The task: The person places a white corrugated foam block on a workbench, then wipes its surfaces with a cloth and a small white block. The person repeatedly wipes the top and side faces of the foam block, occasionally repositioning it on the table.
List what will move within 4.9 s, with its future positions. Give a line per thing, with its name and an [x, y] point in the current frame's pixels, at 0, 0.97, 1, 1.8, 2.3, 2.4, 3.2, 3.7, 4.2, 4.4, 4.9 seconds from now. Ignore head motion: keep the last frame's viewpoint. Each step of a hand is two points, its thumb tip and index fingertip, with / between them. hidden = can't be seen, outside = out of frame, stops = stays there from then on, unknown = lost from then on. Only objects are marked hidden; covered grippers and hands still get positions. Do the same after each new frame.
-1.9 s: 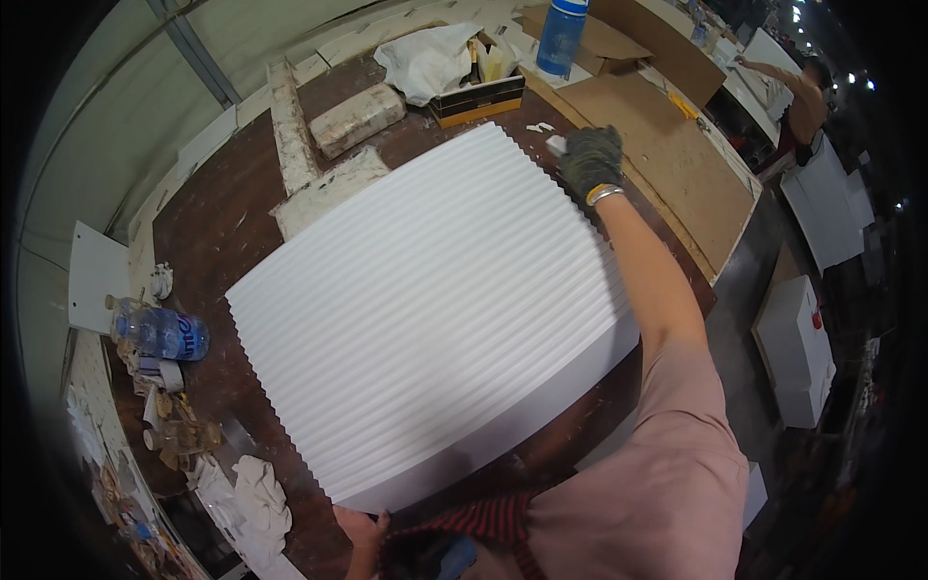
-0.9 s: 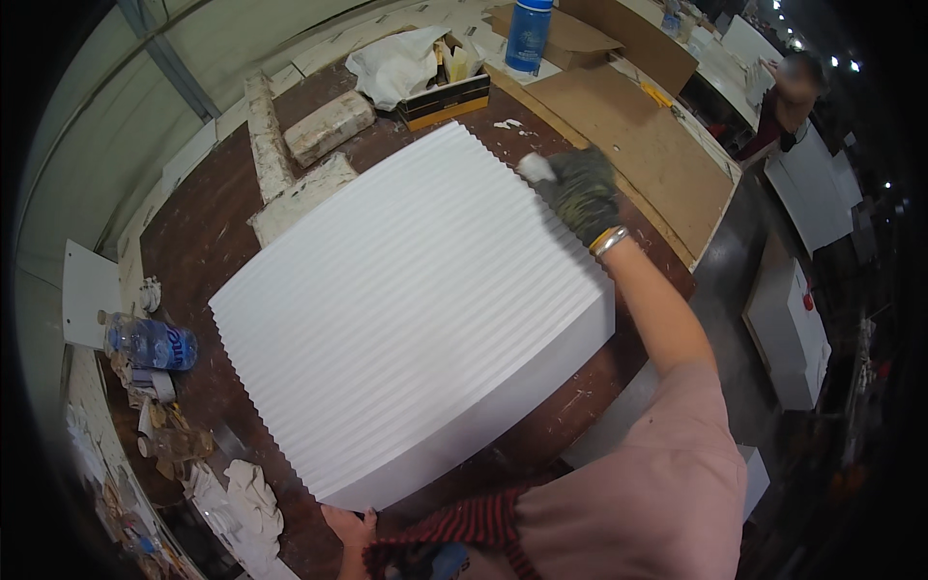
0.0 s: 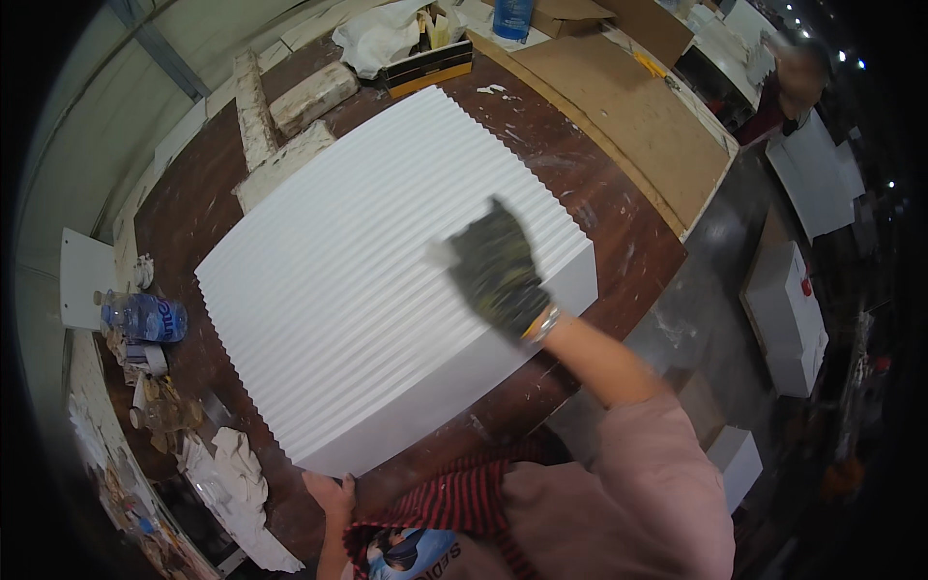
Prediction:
small white block: [441, 254] [560, 173] [543, 182] [594, 185] [529, 232] [596, 191] [255, 482] [245, 514] stops
crumpled off-white cloth: [238, 464] [238, 464] [238, 464] [238, 464] [238, 464] [238, 464] [238, 464] [238, 464] [238, 464] [236, 451] [343, 430]
left hand: [350, 474]/[326, 461] [349, 472]/[326, 456] [349, 471]/[325, 457] [346, 466]/[322, 453] [346, 463]/[321, 451] [348, 462]/[324, 451] [360, 460]/[348, 446] [337, 519]/[334, 516] [287, 497]/[260, 489] [261, 465]/[244, 448] [355, 430]/[328, 397]
right hand: [461, 260]/[463, 257] [551, 201]/[555, 181] [544, 206]/[547, 185] [584, 194]/[584, 195] [531, 248]/[528, 232] [591, 205]/[601, 197] [269, 487]/[273, 477] [249, 522]/[246, 504] [276, 510]/[260, 497] [396, 454]/[392, 432] [574, 299]/[608, 252]

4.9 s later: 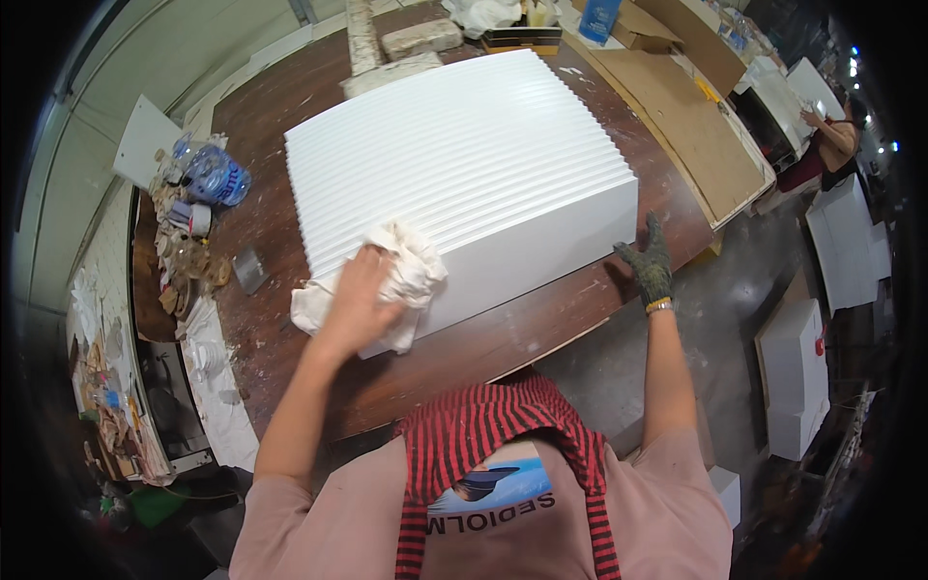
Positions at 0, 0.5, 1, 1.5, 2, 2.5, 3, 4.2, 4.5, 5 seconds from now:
crumpled off-white cloth: [389, 278] [646, 170] [473, 204] [527, 199] [374, 241] [595, 149] [599, 147] [505, 194] [399, 237] [512, 188]
left hand: [395, 293]/[382, 250] [647, 179]/[658, 145] [454, 212]/[477, 217] [528, 228]/[553, 218] [382, 266]/[394, 246] [597, 139]/[595, 132] [615, 170]/[630, 173] [504, 239]/[520, 228] [408, 255]/[413, 229] [566, 211]/[581, 193]
right hand: [613, 245]/[647, 214] [586, 240]/[598, 205] [581, 243]/[604, 198] [581, 243]/[604, 196] unknown

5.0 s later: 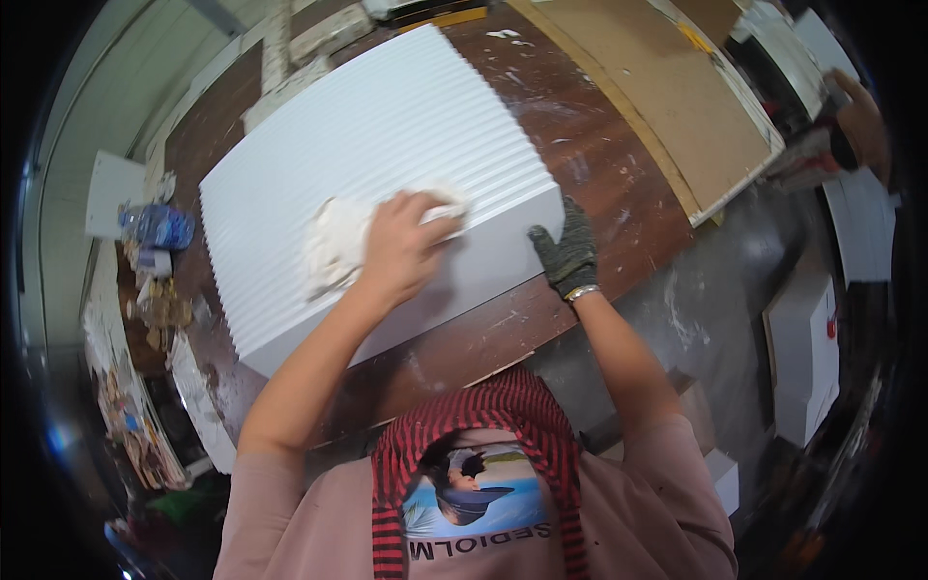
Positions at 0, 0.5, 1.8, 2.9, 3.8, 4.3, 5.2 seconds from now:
crumpled off-white cloth: [370, 236] [218, 369] [229, 326] [423, 160] [297, 246] [492, 116] [455, 100]
left hand: [461, 238]/[479, 213] [245, 356]/[239, 340] [237, 325]/[226, 317] [501, 172]/[506, 166] [312, 263]/[321, 242] [482, 116]/[497, 85] [466, 143]/[469, 121]
right hand: [527, 231]/[563, 198] [556, 214]/[575, 194] [569, 213]/[585, 196] [524, 240]/[550, 206] [528, 238]/[555, 207] [516, 232]/[539, 204] [522, 235]/[546, 205]

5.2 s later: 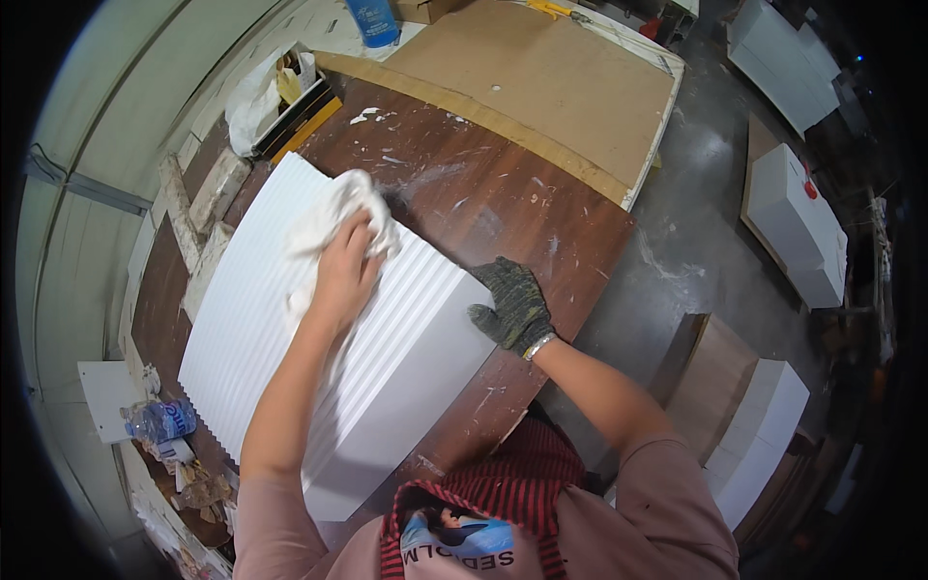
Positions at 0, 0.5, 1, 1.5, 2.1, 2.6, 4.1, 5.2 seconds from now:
crumpled off-white cloth: [342, 222] [345, 271] [383, 236] [216, 421] [317, 201] [251, 335] [363, 153] [225, 337]
left hand: [373, 257]/[365, 235] [347, 315]/[355, 284] [369, 251]/[386, 224] [197, 402]/[186, 392] [311, 238]/[320, 208] [265, 337]/[256, 312] [326, 143]/[325, 123] [211, 354]/[200, 337]
right hand: [466, 311]/[476, 270] [471, 307]/[482, 268] [473, 307]/[480, 269] [462, 304]/[470, 272] [484, 307]/[488, 269] [505, 296]/[506, 258] [491, 331]/[452, 265] [535, 288]/[538, 261]

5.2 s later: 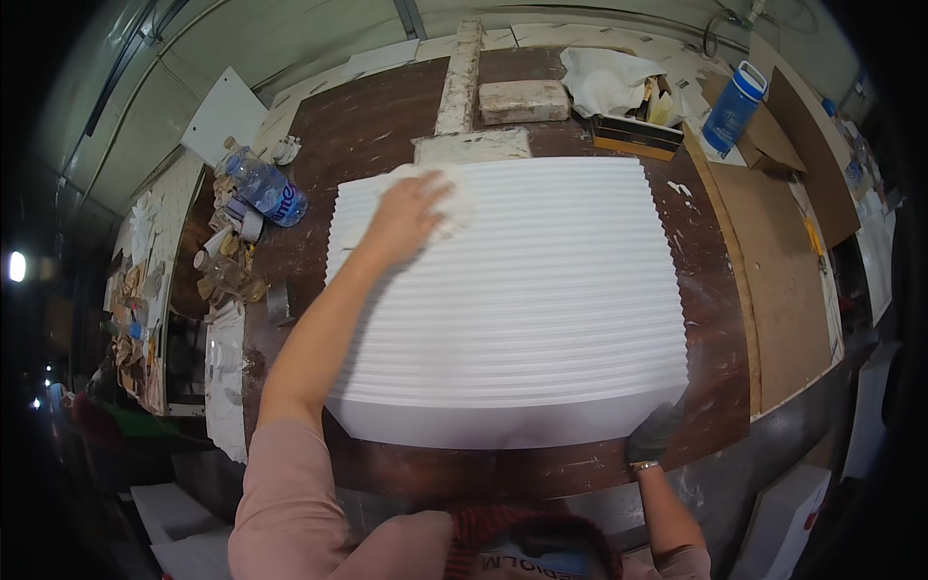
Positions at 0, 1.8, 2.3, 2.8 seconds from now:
crumpled off-white cloth: [425, 206] [426, 318] [365, 283] [395, 271]
left hand: [397, 202]/[402, 180] [413, 327]/[443, 315] [362, 294]/[377, 284] [397, 285]/[412, 269]
right hand: [649, 412]/[669, 398] [673, 393]/[690, 382] [671, 395]/[687, 383] [660, 389]/[676, 378]

